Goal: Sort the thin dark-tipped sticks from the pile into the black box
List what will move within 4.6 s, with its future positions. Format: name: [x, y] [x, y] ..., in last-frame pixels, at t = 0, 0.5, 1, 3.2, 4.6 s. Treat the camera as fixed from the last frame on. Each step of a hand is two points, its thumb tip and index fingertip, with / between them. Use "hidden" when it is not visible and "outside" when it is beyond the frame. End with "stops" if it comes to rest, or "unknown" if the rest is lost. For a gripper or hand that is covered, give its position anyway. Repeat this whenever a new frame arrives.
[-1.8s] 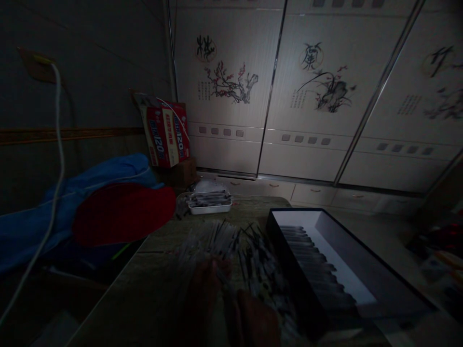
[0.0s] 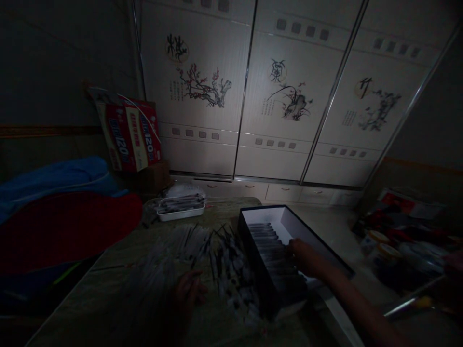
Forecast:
clear plastic sleeve: hidden hidden hidden [162, 275] [176, 275]
left hand: [199, 277]/[199, 274] [191, 274]/[193, 272] [169, 275]/[173, 271] [173, 272]/[179, 281] [179, 274]/[179, 272]
right hand: [294, 257]/[289, 262] [277, 245]/[271, 247] [205, 268]/[201, 264] [209, 245]/[212, 237] [207, 278]/[198, 276]

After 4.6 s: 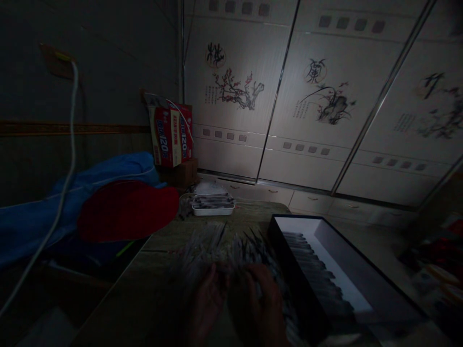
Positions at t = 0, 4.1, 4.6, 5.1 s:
thin dark-tipped stick: [239, 273] [239, 279] stops
right hand: [248, 278]/[239, 274] [251, 302]/[242, 287] [248, 300]/[242, 287] [244, 302]/[239, 288]

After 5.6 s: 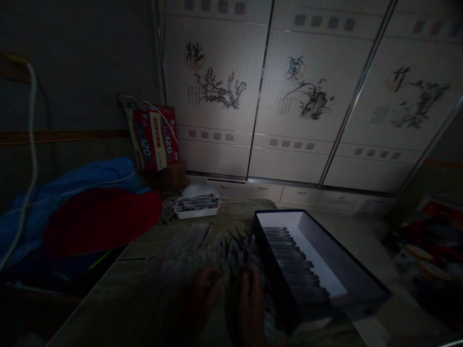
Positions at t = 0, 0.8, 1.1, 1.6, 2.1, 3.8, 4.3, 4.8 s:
thin dark-tipped stick: [247, 264] [245, 263] [234, 270] [217, 281] [212, 283] [242, 247] [296, 258] [292, 265]
clear plastic sleeve: hidden hidden [208, 264] [207, 270] [204, 275] [241, 237] [288, 257] hidden
left hand: [220, 280]/[222, 276] [220, 262]/[226, 254] [206, 259]/[204, 257] [195, 262]/[198, 257] [192, 265]/[197, 263] [211, 282]/[215, 271] [213, 275]/[214, 271] [210, 274]/[212, 273]
right hand: [242, 288]/[242, 273] [245, 278]/[242, 270] [233, 287]/[230, 277] [223, 293]/[217, 293] [218, 296]/[216, 294] [247, 272]/[242, 261] [314, 258]/[311, 263] [318, 280]/[311, 285]

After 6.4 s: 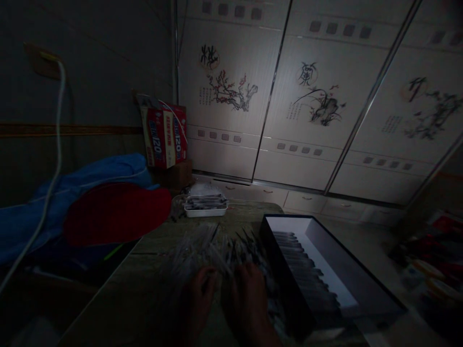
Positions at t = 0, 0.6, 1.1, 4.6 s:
left hand: [217, 274]/[219, 273] [214, 267]/[211, 272] [211, 265]/[209, 273] [208, 263]/[207, 266]
right hand: [237, 281]/[233, 278] [255, 269]/[250, 266] [238, 256]/[238, 252] [228, 251]/[232, 249]

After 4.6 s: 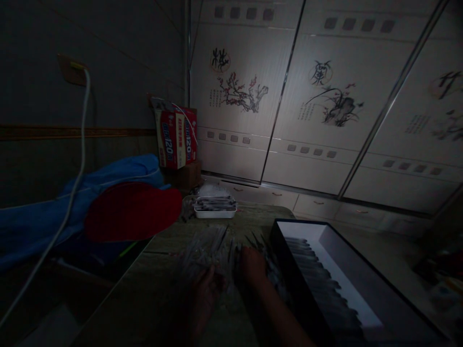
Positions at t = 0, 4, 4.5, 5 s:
clear plastic sleeve: [212, 269] hidden hidden [222, 276]
right hand: [237, 254]/[241, 252] [243, 306]/[242, 289] [241, 305]/[235, 297] [241, 298]/[240, 281]

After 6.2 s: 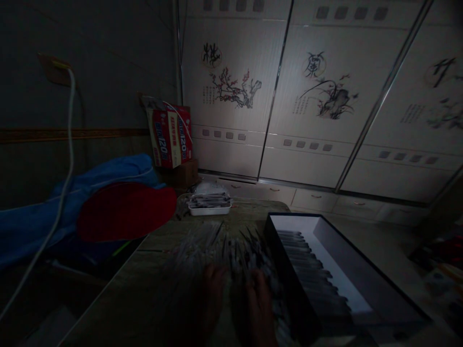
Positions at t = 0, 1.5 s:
thin dark-tipped stick: [247, 268] [223, 283]
left hand: [217, 283]/[228, 271] [201, 255]/[207, 256]
right hand: [247, 294]/[244, 281] [231, 293]/[228, 289]

